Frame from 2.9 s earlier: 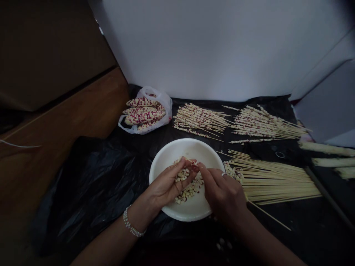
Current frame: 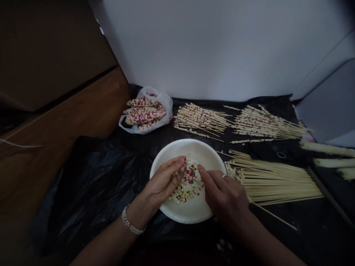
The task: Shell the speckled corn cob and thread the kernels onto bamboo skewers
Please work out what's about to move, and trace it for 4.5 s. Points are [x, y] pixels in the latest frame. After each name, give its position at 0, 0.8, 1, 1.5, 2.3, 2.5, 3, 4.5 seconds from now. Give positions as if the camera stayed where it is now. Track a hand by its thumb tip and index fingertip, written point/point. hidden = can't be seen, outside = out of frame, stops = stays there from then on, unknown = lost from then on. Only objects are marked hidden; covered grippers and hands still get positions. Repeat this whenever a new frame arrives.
handful of corn kernels: [177, 173] [182, 167] [180, 169] [180, 168] [180, 167] [181, 165] [176, 172] [179, 166]
left hand: [183, 162]/[182, 158] [185, 175]/[189, 152] [184, 162]/[189, 155] [182, 162]/[188, 155] [178, 157]/[186, 153] [185, 167]/[186, 152] [180, 160]/[180, 157] [184, 165]/[184, 153]

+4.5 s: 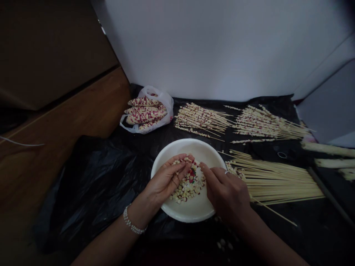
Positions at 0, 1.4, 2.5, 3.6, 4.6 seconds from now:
handful of corn kernels: [180, 165] [179, 170] stops

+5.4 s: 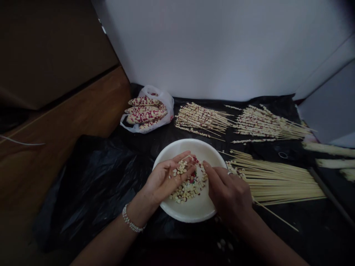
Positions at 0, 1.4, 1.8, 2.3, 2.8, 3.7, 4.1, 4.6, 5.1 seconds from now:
bamboo skewer: [254, 200] [251, 198] [251, 198] [252, 198] [251, 198] [249, 202] [243, 186] [229, 185] [232, 178]
left hand: [183, 169]/[190, 153] [182, 160]/[184, 155] [183, 161]/[184, 155] [183, 162]/[184, 156] [184, 161]/[186, 156] [190, 164]/[193, 163] [181, 157]/[181, 154] [184, 160]/[185, 157] [180, 157]/[183, 155]
right hand: [212, 176]/[202, 163] [211, 176]/[201, 165] [212, 177]/[200, 165] [211, 176]/[201, 165] [210, 177]/[200, 165] [208, 179]/[201, 169] [217, 176]/[213, 160] [244, 196]/[226, 188] [227, 180]/[227, 170]

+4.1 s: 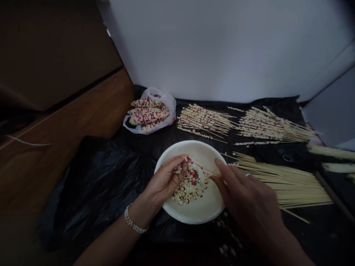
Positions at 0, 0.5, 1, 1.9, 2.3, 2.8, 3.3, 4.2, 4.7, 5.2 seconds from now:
bamboo skewer: [247, 190] [233, 189] [235, 182] [244, 184] [248, 184] [250, 188] [252, 188] [255, 196] [255, 192] [254, 192]
handful of corn kernels: [178, 169] [179, 170] [179, 171] [188, 165] [186, 167] [183, 171] [183, 171] [186, 175] [186, 169] [182, 172]
left hand: [184, 159]/[183, 156] [187, 162]/[187, 159] [183, 159]/[185, 157] [190, 168]/[195, 156] [187, 163]/[193, 157] [187, 163]/[190, 154] [187, 164]/[191, 156] [189, 164]/[197, 162] [186, 165]/[192, 157] [188, 164]/[190, 157]
right hand: [220, 179]/[216, 162] [248, 201]/[229, 192] [231, 183]/[231, 173] [219, 171]/[211, 158] [219, 174]/[208, 162] [218, 176]/[207, 164] [219, 176]/[206, 165] [214, 179]/[203, 167] [217, 176]/[206, 165] [216, 177]/[205, 165]

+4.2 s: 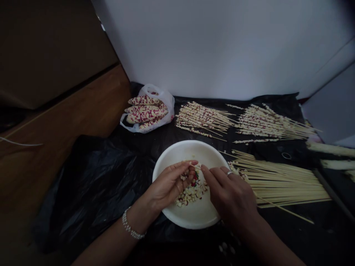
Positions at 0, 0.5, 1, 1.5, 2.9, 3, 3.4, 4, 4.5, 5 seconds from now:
handful of corn kernels: [185, 175] [184, 169] [181, 172] [180, 172] [183, 169] stops
left hand: [188, 163]/[196, 161] [185, 164]/[191, 156] [187, 163]/[189, 156] [184, 162]/[185, 156] [178, 156]/[191, 152] [179, 159]/[190, 152] [185, 164]/[189, 153] [185, 164]/[188, 154] [181, 161]/[187, 153] [184, 162]/[188, 154]
right hand: [213, 179]/[202, 166] [217, 175]/[205, 165] [216, 176]/[204, 164] [218, 176]/[206, 164] [220, 174]/[210, 162] [221, 174]/[209, 162] [216, 177]/[205, 165] stops

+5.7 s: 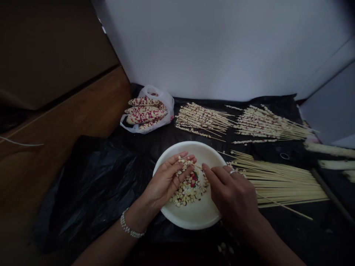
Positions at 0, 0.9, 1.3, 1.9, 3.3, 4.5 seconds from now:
bamboo skewer: [253, 192] [258, 197] [261, 197] [264, 210] [252, 206] [254, 199]
handful of corn kernels: [184, 166] [183, 168] [183, 169] [184, 169] [181, 174] [179, 172]
left hand: [185, 163]/[187, 153] [183, 161]/[188, 155] [184, 162]/[188, 157] [188, 163]/[191, 158] [187, 164]/[188, 162] [183, 162]/[186, 156]
right hand: [215, 177]/[203, 165] [212, 179]/[202, 167] [212, 179]/[202, 167] [210, 183]/[202, 170] [211, 182]/[200, 169] [213, 178]/[202, 167]

